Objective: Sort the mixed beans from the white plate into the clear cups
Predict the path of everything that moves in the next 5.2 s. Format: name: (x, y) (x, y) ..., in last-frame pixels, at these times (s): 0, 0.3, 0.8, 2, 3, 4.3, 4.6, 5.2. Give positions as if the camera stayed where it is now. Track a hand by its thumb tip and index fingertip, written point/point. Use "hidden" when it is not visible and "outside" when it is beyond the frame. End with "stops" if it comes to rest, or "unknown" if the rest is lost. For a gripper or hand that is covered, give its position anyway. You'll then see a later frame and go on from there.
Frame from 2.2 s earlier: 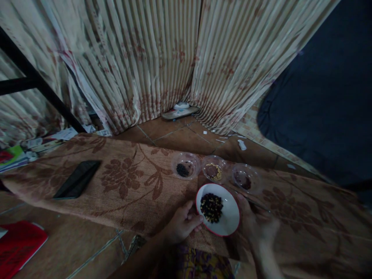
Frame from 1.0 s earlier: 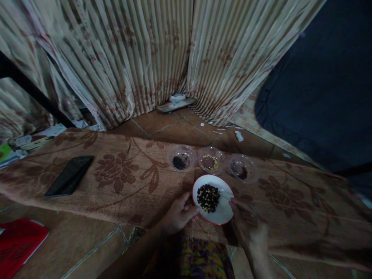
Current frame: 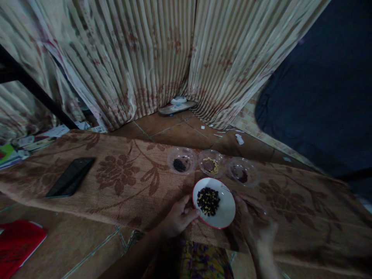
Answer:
pair of metal chopsticks: (244, 200) (247, 177) (242, 211) (239, 215) (243, 202) (239, 216) (242, 216) (270, 187)
right hand: (239, 198)/(238, 197) (242, 175)/(241, 175) (239, 213)/(239, 213) (235, 216)/(235, 214) (236, 201)/(238, 201) (234, 215)/(234, 214) (239, 215)/(239, 215) (268, 185)/(269, 187)

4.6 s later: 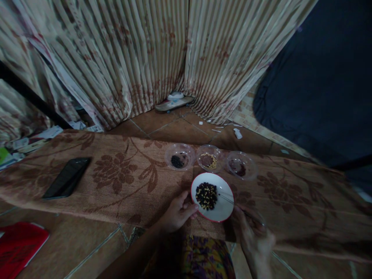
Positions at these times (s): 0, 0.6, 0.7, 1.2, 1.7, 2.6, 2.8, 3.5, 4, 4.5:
pair of metal chopsticks: (240, 209) (267, 179) (265, 190) (236, 210) stops
right hand: (237, 208)/(237, 208) (265, 178)/(267, 180) (260, 187)/(261, 188) (233, 210)/(231, 208) stops

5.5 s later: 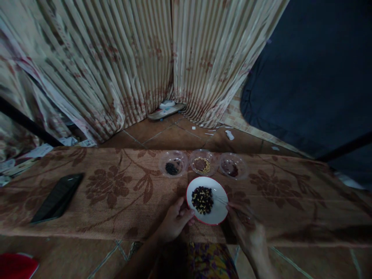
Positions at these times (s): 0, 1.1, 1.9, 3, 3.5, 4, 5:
pair of metal chopsticks: (232, 207) (239, 213) (229, 213) (231, 216) (231, 216) (256, 201) (233, 216)
right hand: (229, 210)/(227, 208) (233, 213)/(233, 210) (225, 213)/(224, 213) (226, 215)/(225, 215) (227, 215)/(226, 215) (247, 195)/(249, 197) (230, 215)/(230, 215)

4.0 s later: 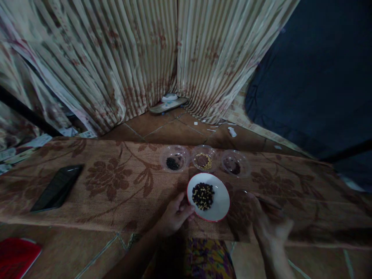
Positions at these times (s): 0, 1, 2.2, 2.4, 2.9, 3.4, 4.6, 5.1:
pair of metal chopsticks: (258, 199) (233, 213) (232, 210) (234, 211) (272, 186) (246, 204) (233, 215) (249, 206)
right hand: (249, 193)/(251, 196) (231, 213)/(230, 212) (228, 212)/(227, 210) (230, 211)/(229, 210) (261, 181)/(261, 184) (244, 199)/(246, 200) (230, 215)/(230, 214) (245, 204)/(247, 206)

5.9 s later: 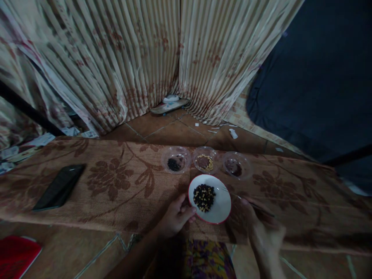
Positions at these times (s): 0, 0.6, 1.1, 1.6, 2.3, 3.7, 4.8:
pair of metal chopsticks: (245, 201) (235, 216) (237, 224) (223, 231) (238, 220) (236, 210) (235, 208)
right hand: (242, 200)/(243, 201) (230, 216)/(228, 213) (234, 225)/(232, 221) (221, 237)/(217, 228) (234, 219)/(229, 213) (233, 211)/(230, 208) (232, 207)/(229, 205)

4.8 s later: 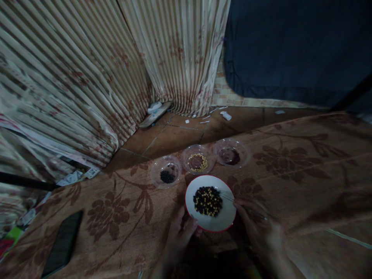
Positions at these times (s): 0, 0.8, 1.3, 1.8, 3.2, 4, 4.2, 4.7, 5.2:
white plate with red rim: (210, 203) (205, 211) (212, 205) stops
pair of metal chopsticks: (242, 205) (184, 173) (245, 206) (247, 219) (243, 216) (241, 215) (241, 214) (238, 215) (241, 216)
right hand: (237, 206)/(234, 204) (183, 174)/(182, 174) (238, 209)/(242, 204) (241, 223)/(239, 214) (235, 219)/(235, 213) (232, 215)/(234, 212) stops

